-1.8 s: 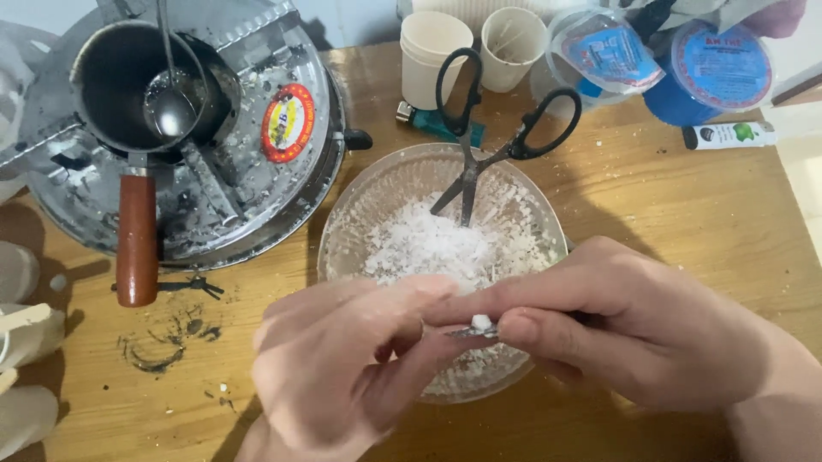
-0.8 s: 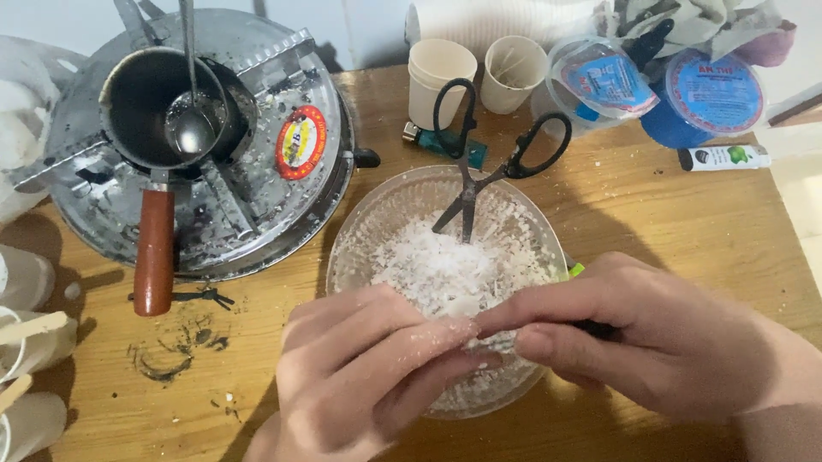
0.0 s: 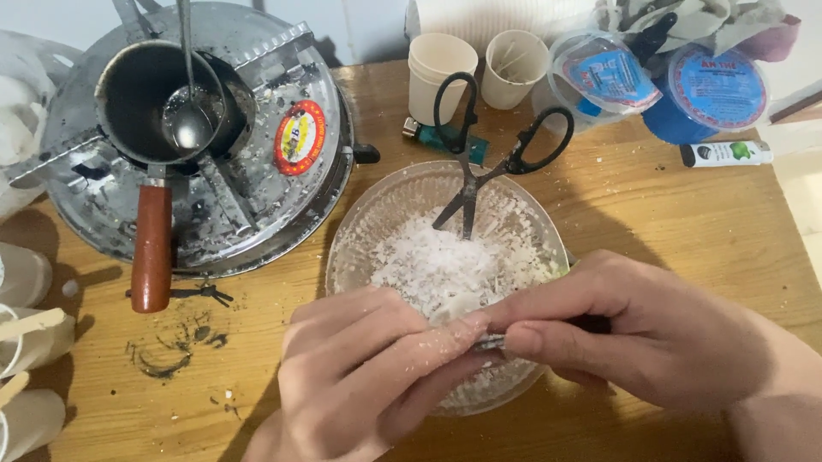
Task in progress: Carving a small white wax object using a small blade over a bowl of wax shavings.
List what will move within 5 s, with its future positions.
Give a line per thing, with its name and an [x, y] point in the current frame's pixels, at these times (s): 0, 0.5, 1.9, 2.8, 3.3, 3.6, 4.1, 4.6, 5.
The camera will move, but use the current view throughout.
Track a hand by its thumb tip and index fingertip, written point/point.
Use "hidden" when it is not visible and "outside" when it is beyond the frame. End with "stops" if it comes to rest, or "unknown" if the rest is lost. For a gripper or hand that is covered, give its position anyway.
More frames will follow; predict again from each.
small metal blade: [492, 341] [501, 338] [514, 322] [492, 353] [491, 354] [492, 353] [488, 349] [494, 352] [494, 354]
left hand: [488, 346]/[479, 320] [484, 345]/[472, 328] [481, 349]/[474, 322] [476, 354]/[466, 332] [473, 355]/[466, 333] [471, 355]/[467, 331] [468, 358]/[468, 335] [471, 361]/[471, 335] [468, 363]/[474, 336]
right hand: [517, 338]/[457, 351] [531, 337]/[458, 337] [541, 329]/[477, 296] [523, 360]/[457, 306] [523, 359]/[454, 303] [525, 357]/[456, 302] [518, 353]/[447, 303] [529, 355]/[451, 300] [530, 358]/[452, 300]

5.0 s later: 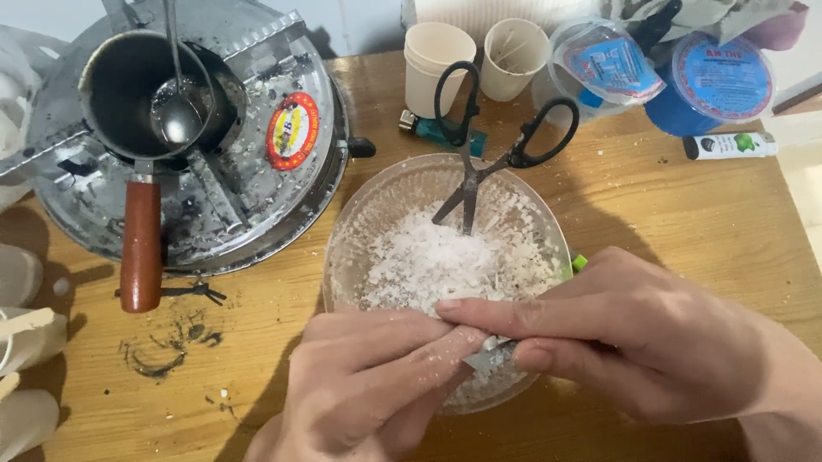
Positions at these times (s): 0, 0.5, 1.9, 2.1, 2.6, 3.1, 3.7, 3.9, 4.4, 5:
left hand: [465, 365]/[472, 338] [456, 370]/[462, 350] [482, 367]/[478, 345] [472, 367]/[475, 340] [464, 368]/[470, 334] [460, 361]/[473, 332] [466, 367]/[477, 335] [464, 369]/[473, 337] [477, 363]/[483, 338] [480, 359]/[491, 326]
right hand: [529, 360]/[449, 300] [522, 353]/[445, 298] [547, 356]/[452, 306] [541, 355]/[450, 304] [530, 355]/[446, 303] [523, 351]/[443, 304] [522, 354]/[442, 308] [520, 353]/[443, 310] [530, 351]/[447, 306] [524, 341]/[445, 308]

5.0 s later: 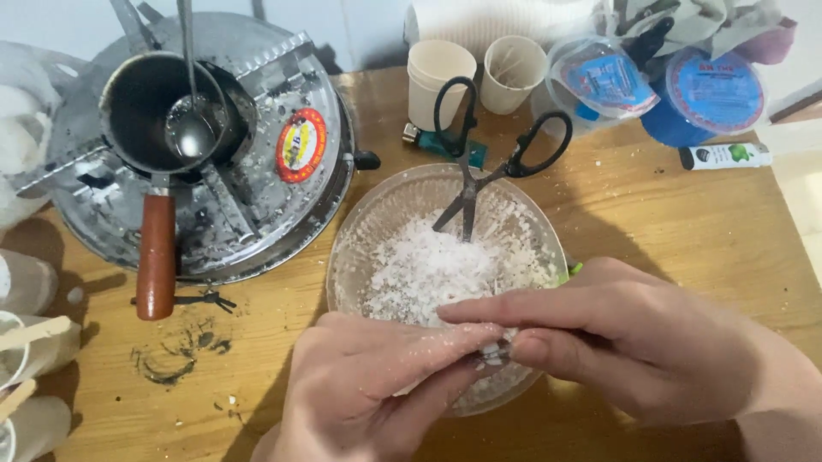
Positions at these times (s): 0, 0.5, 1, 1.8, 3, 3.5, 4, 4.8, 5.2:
small metal blade: [498, 352] [503, 347] [499, 355] [500, 364] [515, 361] [512, 368] [508, 364] [512, 346] [503, 337]
small white wax piece: [491, 350] [488, 352] [486, 347] [498, 355] [493, 366] [496, 371] [496, 371] [494, 344] [488, 337]
left hand: [482, 365]/[492, 333] [481, 362]/[485, 335] [485, 359]/[478, 336] [485, 369]/[487, 345] [485, 369]/[481, 357] [480, 372]/[486, 363] [474, 370]/[481, 361] [487, 368]/[481, 348] [488, 354]/[482, 335]
right hand: [524, 348]/[448, 316] [535, 339]/[459, 324] [526, 350]/[451, 317] [532, 361]/[449, 324] [552, 357]/[459, 321] [544, 371]/[453, 325] [534, 365]/[443, 328] [544, 342]/[454, 319] [534, 333]/[450, 310]

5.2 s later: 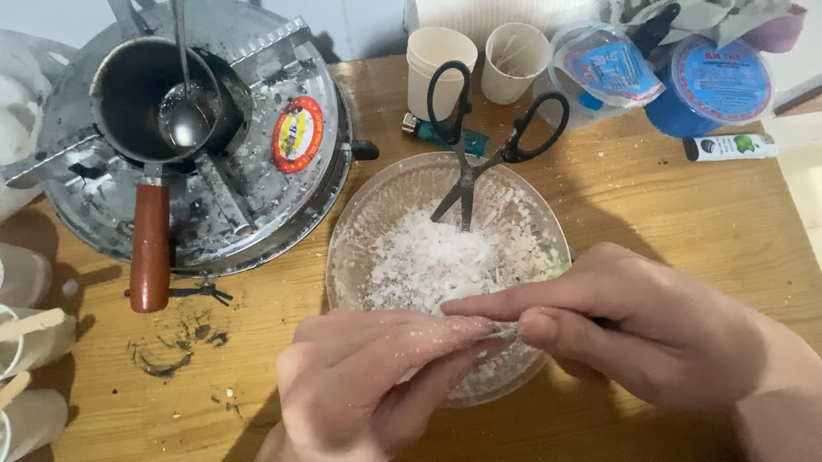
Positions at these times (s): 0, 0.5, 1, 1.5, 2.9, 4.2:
small metal blade: [505, 330] [508, 248] [517, 246] [535, 226] [576, 296] [593, 379]
small white wax piece: [489, 330] [464, 295] hidden hidden hidden hidden
larger white wax chunk: [457, 295] [457, 295] [457, 295] [457, 295] [524, 272] [503, 293]
left hand: [489, 348]/[483, 328] [462, 301]/[440, 300] [459, 300]/[430, 293] [472, 316]/[430, 304] [518, 257]/[498, 301] [499, 277]/[493, 310]
right hand: [537, 325]/[450, 302] [540, 260]/[532, 251] [543, 257]/[568, 245] [560, 241]/[573, 223] [524, 303]/[540, 272] [520, 325]/[520, 296]

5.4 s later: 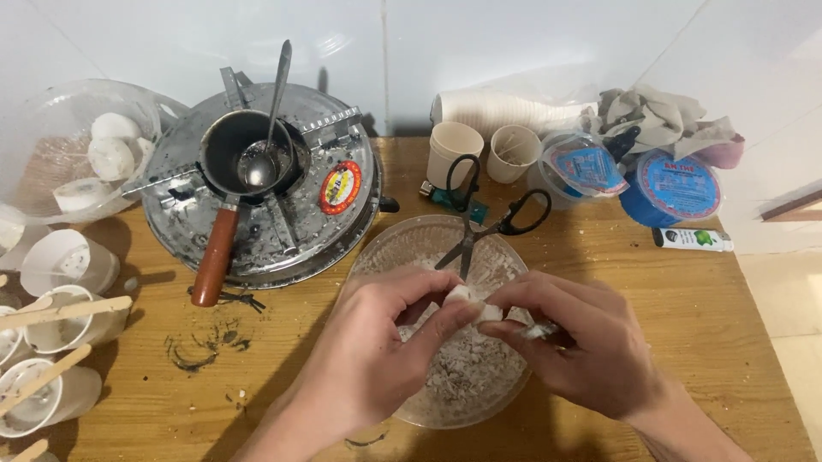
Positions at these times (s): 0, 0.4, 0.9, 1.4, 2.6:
small metal blade: [539, 331] [548, 314] [535, 312] [523, 311] [505, 312]
larger white wax chunk: [474, 307] [491, 311] [501, 306] [492, 316] [484, 303]
left hand: [476, 305]/[467, 305] [478, 307]/[473, 318] [495, 342]/[479, 285] [482, 333]/[466, 305] [476, 322]/[462, 330]
right hand: [485, 329]/[494, 310] [494, 327]/[499, 313] [504, 318]/[506, 310] [498, 326]/[502, 310] [482, 315]/[478, 296]

